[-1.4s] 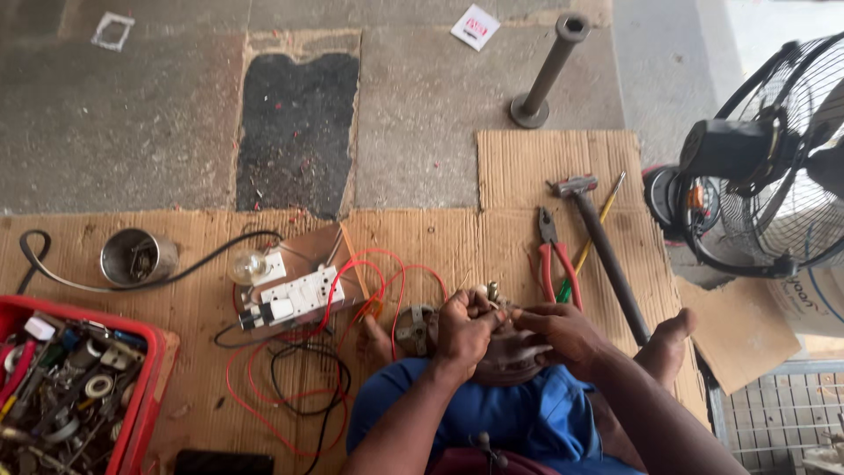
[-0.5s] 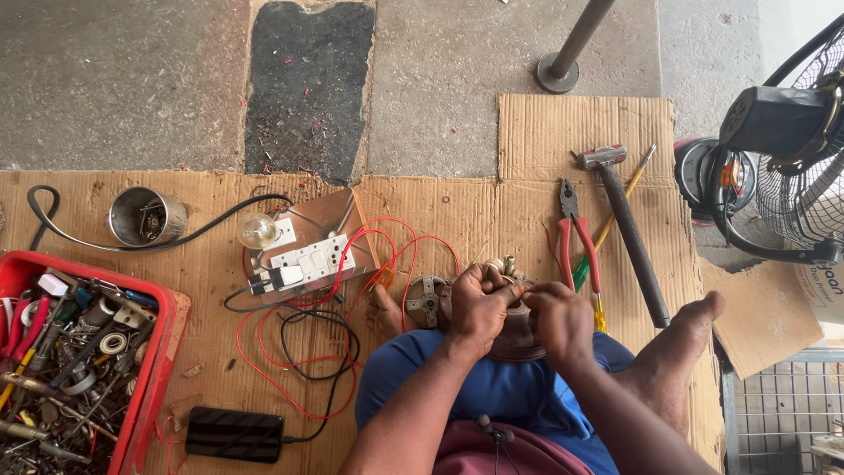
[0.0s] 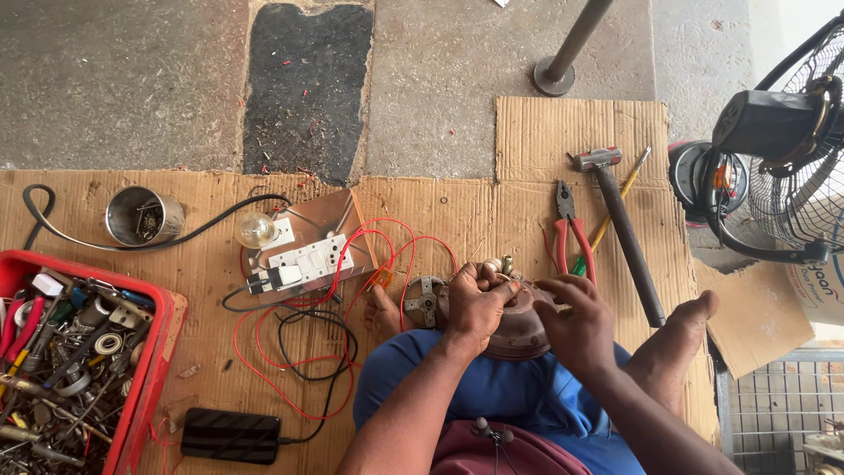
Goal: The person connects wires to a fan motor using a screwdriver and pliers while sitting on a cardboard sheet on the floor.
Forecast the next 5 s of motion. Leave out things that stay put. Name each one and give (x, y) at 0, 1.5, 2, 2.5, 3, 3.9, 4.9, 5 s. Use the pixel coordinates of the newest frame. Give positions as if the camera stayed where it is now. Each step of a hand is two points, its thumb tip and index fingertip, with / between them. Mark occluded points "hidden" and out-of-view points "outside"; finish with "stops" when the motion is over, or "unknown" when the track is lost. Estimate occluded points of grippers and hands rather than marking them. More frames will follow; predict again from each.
left hand: (516, 282)/(497, 278) (517, 281)/(499, 281) (514, 276)/(495, 276) (518, 276)/(495, 279) (513, 276)/(494, 275) (513, 289)/(513, 285) (515, 290)/(513, 277) (516, 288)/(513, 275)
right hand: (539, 302)/(542, 279) (529, 292)/(533, 286) (543, 295)/(538, 289) (526, 292)/(532, 285) (533, 296)/(529, 290) (517, 282)/(520, 283) (521, 277)/(520, 286) (521, 276)/(518, 286)

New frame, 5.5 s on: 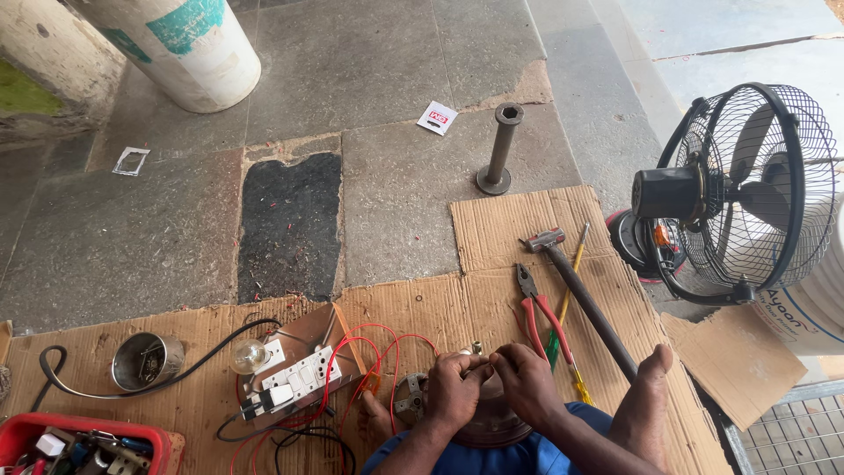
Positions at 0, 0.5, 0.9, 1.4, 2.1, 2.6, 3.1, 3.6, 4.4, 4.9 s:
left hand: (492, 367)/(489, 363) (483, 366)/(485, 366) (483, 364)/(485, 366) (487, 368)/(484, 361) (489, 373)/(485, 366) (488, 371)/(485, 365) (484, 370)/(484, 361) (475, 358)/(475, 356) (477, 362)/(479, 364) (477, 367)/(479, 362)
right hand: (495, 356)/(498, 357) (497, 351)/(504, 363) (490, 360)/(495, 360) (493, 354)/(502, 367) (502, 368)/(499, 360) (498, 371)/(498, 364) (494, 364)/(497, 359) (501, 360)/(491, 356) (490, 359)/(481, 363) (542, 347)/(533, 343)

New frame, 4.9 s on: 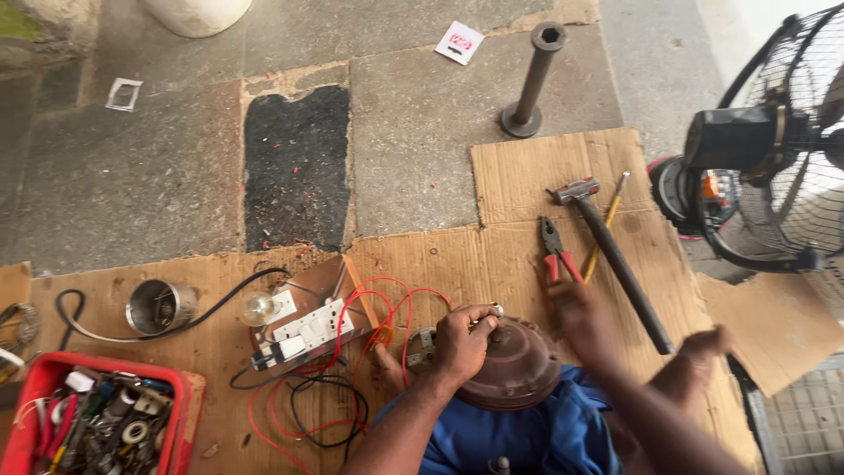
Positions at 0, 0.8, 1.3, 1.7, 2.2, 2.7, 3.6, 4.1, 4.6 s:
small yellow-handled screwdriver: (598, 340) (601, 338) (555, 348) (544, 344) (535, 335) (532, 333) (530, 337) (535, 335) (532, 342)
right hand: (564, 299)/(554, 294) (609, 305)/(613, 303) (565, 356)/(554, 345) (554, 348)/(547, 339) (545, 336)/(549, 341) (540, 328)/(544, 320) (540, 337)/(546, 337) (532, 338)/(541, 324) (534, 331)/(539, 350)

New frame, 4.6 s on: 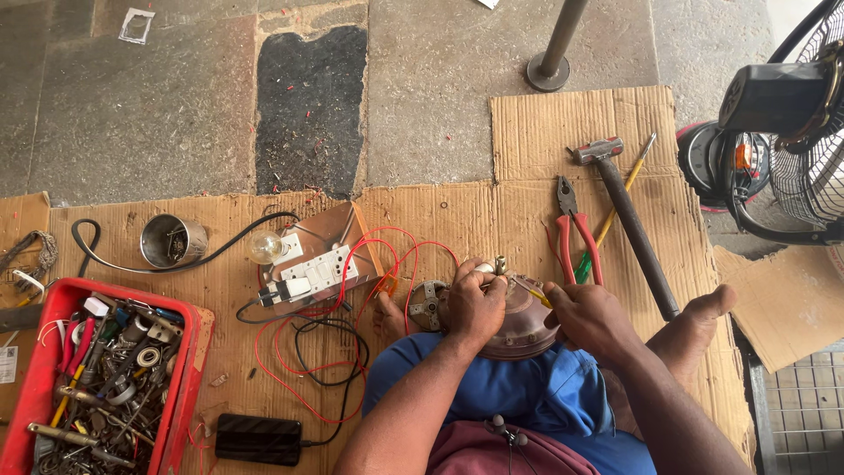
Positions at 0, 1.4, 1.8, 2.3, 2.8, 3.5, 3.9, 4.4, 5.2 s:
right hand: (546, 289)/(550, 309) (550, 290)/(553, 303) (542, 297)/(547, 301) (539, 303)/(545, 284) (542, 289)/(549, 279) (539, 293)/(544, 284) (535, 285)/(537, 290) (540, 296)/(546, 289) (541, 293)/(548, 281)

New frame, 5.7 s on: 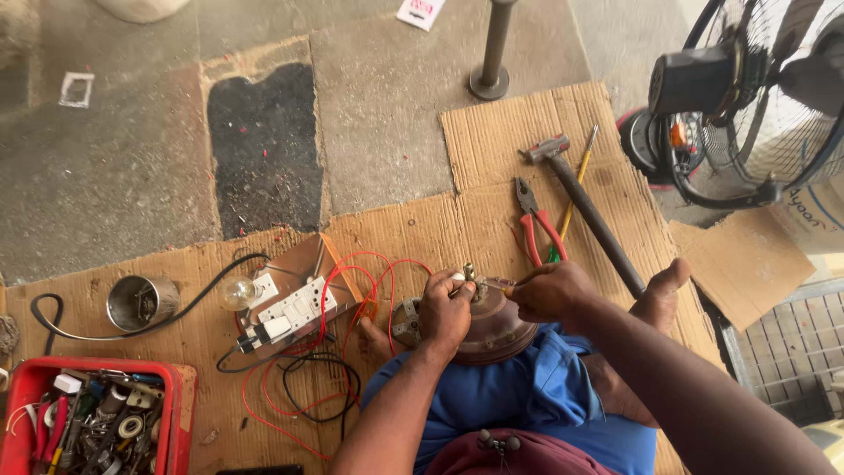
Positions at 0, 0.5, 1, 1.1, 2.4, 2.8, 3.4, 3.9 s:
small yellow-handled screwdriver: (510, 289) (521, 268) (496, 263) (499, 258) (495, 280) (497, 285) (491, 266) (478, 275)
left hand: (471, 286)/(468, 290) (454, 283)/(458, 277) (446, 298)/(444, 289) (448, 300)/(443, 289) (463, 289)/(454, 282) (464, 291)/(453, 282) (468, 295)/(439, 285) (461, 300)/(443, 285)
right hand: (509, 290)/(512, 295) (513, 290)/(520, 273) (474, 271)/(494, 256) (474, 271)/(491, 259) (486, 291)/(484, 273) (497, 297)/(485, 281) (482, 279)/(478, 263) (480, 286)/(474, 275)

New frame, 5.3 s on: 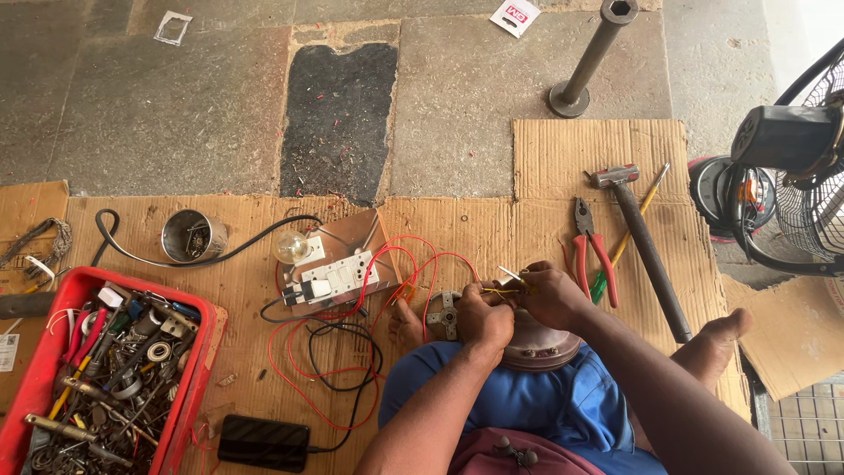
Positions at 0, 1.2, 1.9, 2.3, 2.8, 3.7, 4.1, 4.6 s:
small yellow-handled screwdriver: (522, 281) (530, 263) (544, 270) (544, 288) (559, 292) (574, 318) stops
left hand: (513, 304)/(493, 288) (516, 299)/(496, 282) (515, 305)/(499, 285) (517, 307)/(498, 286) (491, 297)/(482, 288) (523, 308)/(521, 298) (540, 323)/(540, 313) (535, 321)/(532, 321)
right hand: (517, 298)/(510, 284) (523, 286)/(526, 282) (523, 290)/(530, 279) (523, 299)/(523, 300) (533, 303)/(532, 301) (553, 329)/(555, 329) (552, 317)/(549, 320) (547, 324)/(546, 325)

